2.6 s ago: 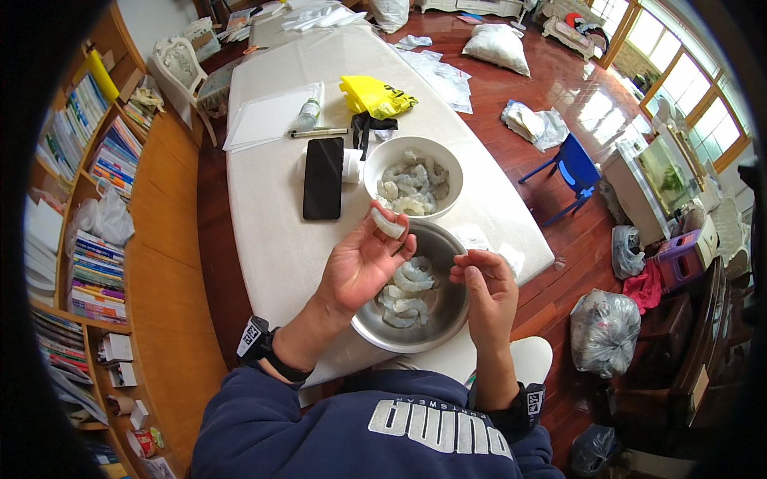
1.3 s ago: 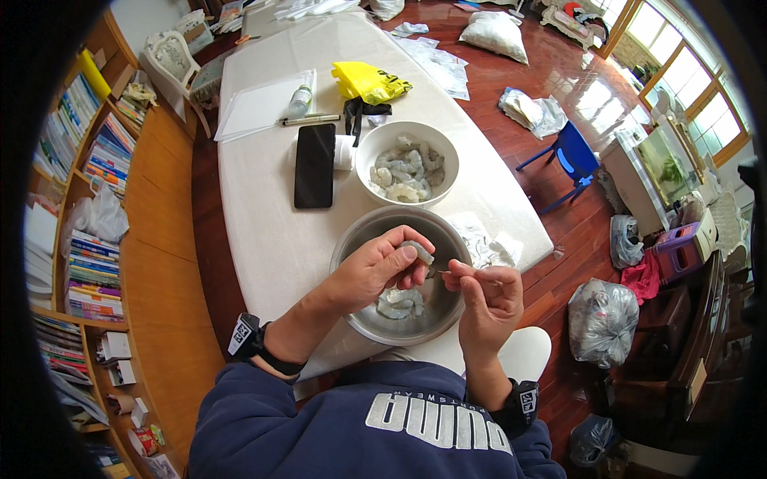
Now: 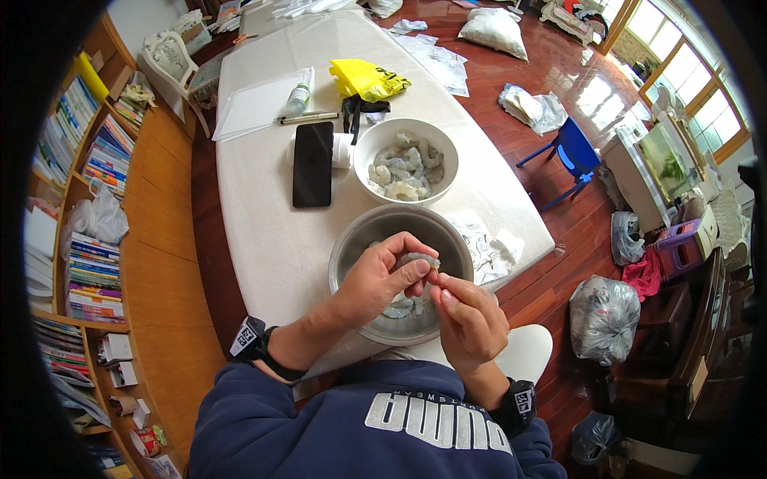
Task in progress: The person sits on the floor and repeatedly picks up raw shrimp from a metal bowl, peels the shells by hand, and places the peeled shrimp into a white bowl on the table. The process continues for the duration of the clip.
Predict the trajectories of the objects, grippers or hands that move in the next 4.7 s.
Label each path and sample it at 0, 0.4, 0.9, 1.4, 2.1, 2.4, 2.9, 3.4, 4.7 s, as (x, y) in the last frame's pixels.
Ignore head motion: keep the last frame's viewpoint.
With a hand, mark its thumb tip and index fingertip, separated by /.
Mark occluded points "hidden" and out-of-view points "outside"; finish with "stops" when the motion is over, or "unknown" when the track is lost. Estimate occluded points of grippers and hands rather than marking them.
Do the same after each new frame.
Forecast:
peeled raw shrimp: (418, 259) (419, 264) (416, 266) (420, 268) (422, 280) (424, 279) (422, 275) (416, 272) hidden
left hand: (426, 264)/(432, 257) (427, 269)/(430, 263) (423, 263)/(422, 258) (423, 274)/(429, 260) (424, 292)/(434, 270) (424, 293)/(430, 267) (423, 290)/(426, 265) (418, 283)/(419, 266) (402, 191)/(408, 180)
right hand: (433, 289)/(446, 292) (429, 292)/(435, 290) (432, 286)/(442, 290) (437, 276)/(452, 266) (437, 286)/(441, 278) (446, 282)/(452, 276) (466, 272)/(472, 268) (494, 264)/(502, 259) (494, 249)/(496, 243)

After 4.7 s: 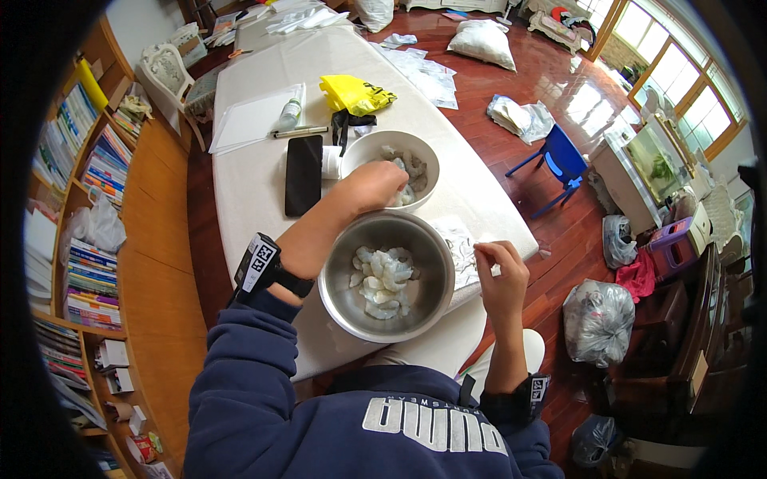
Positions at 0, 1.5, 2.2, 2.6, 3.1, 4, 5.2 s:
peeled raw shrimp: hidden (387, 190) (395, 227) (397, 237) (409, 246) (423, 249) (430, 259)
wooden toothpick: hidden hidden hidden (448, 250) (435, 260) (442, 264) (433, 265)
left hand: (389, 201)/(395, 190) (386, 200)/(382, 185) (383, 224)/(392, 221) (405, 244)/(417, 224) (413, 251)/(420, 250) (427, 254)/(420, 255) (428, 270)/(427, 255)
right hand: (477, 252)/(478, 246) (489, 232)/(489, 214) (469, 263)/(463, 253) (460, 270)/(453, 256) (449, 276)/(444, 263) (446, 285)/(447, 273) (429, 290)/(427, 271)

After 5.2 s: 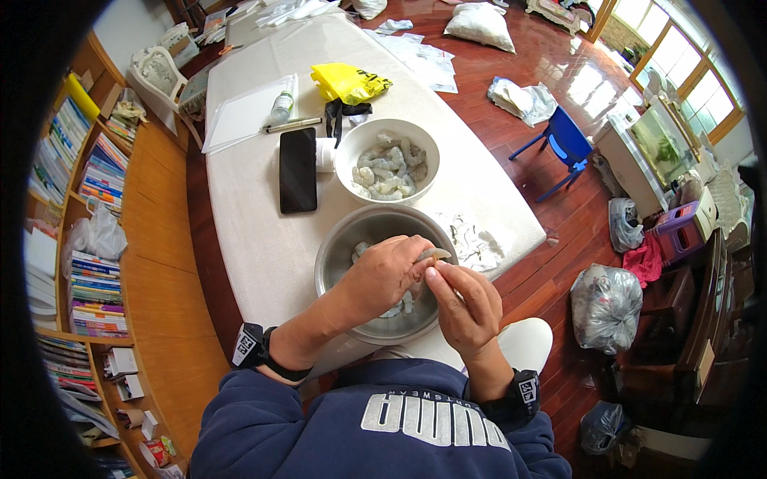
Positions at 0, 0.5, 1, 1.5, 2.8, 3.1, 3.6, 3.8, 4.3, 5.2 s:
left hand: (431, 265)/(429, 249) (432, 262)/(428, 256) (430, 264)/(429, 252) (427, 266)/(430, 253) (394, 273)/(397, 259) (385, 275)/(396, 249) (386, 272)/(396, 245) (386, 270)/(396, 244) (387, 270)/(398, 245) (366, 231)/(373, 208)
right hand: (432, 287)/(429, 268) (451, 281)/(452, 265) (456, 262)/(452, 251) (443, 265)/(443, 258) (490, 259)/(493, 254) (501, 241)/(505, 236) (487, 217)/(488, 215) (472, 240)/(475, 239) (479, 242)/(484, 240) (485, 241)/(489, 232)

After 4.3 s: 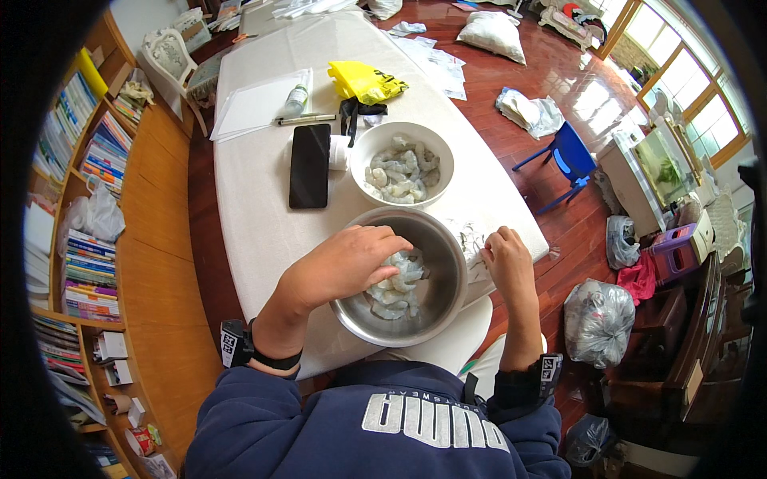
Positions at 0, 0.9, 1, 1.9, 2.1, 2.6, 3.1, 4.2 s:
left hand: (395, 272)/(407, 248) (377, 232)/(385, 209) (376, 205)/(383, 185) (410, 159)/(415, 139) (405, 160)/(419, 157) (392, 155)/(390, 149) (402, 255)/(418, 242) (418, 264)/(426, 259)
right hand: (483, 250)/(488, 248) (491, 249)/(495, 242) (500, 244)/(493, 246) (500, 257)/(490, 260) (504, 258)/(490, 262) (506, 266)/(505, 256) (466, 292)/(470, 282) (423, 293)/(429, 292)

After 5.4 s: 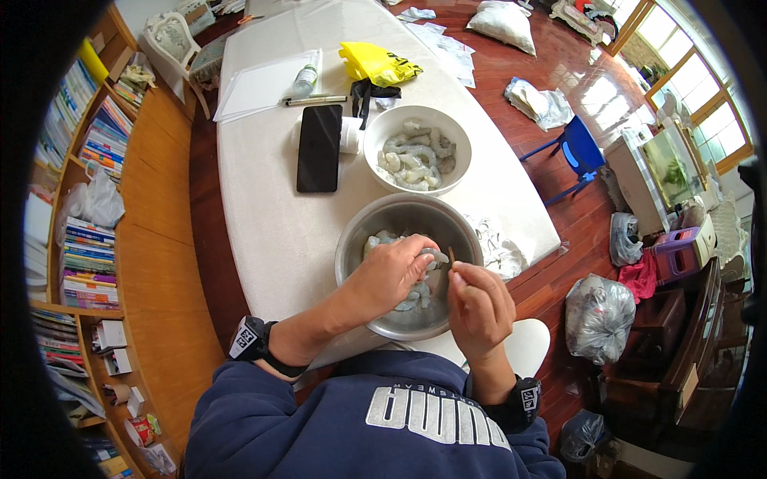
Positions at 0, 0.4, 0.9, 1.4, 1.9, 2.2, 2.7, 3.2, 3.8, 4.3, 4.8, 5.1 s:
wooden toothpick: (452, 257) (439, 266) (439, 259) (453, 254) (439, 270) (429, 274) (427, 272) (432, 266) (438, 259) hidden hidden hidden
left hand: (432, 257)/(434, 251) (432, 257)/(432, 249) (437, 267)/(434, 265) (436, 267)/(434, 261) (432, 267)/(438, 255) (429, 269)/(432, 257) (429, 270)/(430, 259) (429, 271)/(432, 264) (436, 270)/(432, 265) (419, 263)/(427, 247) stops
right hand: (452, 274)/(459, 280) (438, 280)/(445, 283) (438, 278)/(443, 279) (450, 275)/(457, 281) (440, 284)/(449, 293) (430, 288)/(437, 293) (428, 289)/(436, 293) (428, 292)/(432, 283) (438, 287)/(441, 284) (435, 274)/(445, 261) (433, 271)/(438, 268) (436, 274)/(442, 273)

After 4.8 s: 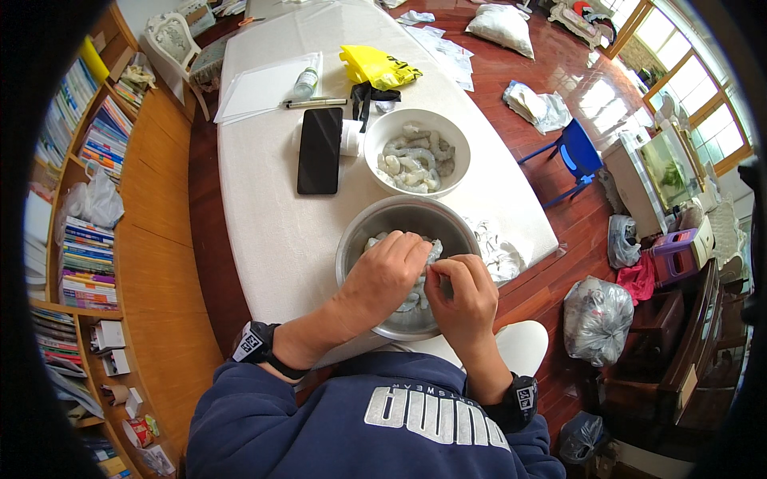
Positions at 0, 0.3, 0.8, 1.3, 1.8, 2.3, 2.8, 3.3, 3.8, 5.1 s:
left hand: (416, 263)/(425, 246) (416, 262)/(425, 246) (413, 257)/(419, 246) (402, 269)/(411, 246) (407, 267)/(412, 243) (409, 264)/(414, 242) (401, 243)/(404, 225) (420, 156)/(421, 150) (422, 163)/(417, 154) (439, 264)/(438, 254)
right hand: (433, 272)/(438, 269) (436, 275)/(442, 274) (466, 272)/(471, 271) (518, 242)/(521, 239) (489, 255)/(491, 253) (485, 276)/(492, 258) (494, 274)/(504, 255) (516, 277)/(521, 268) (518, 279)/(523, 269) (457, 292)/(468, 291)

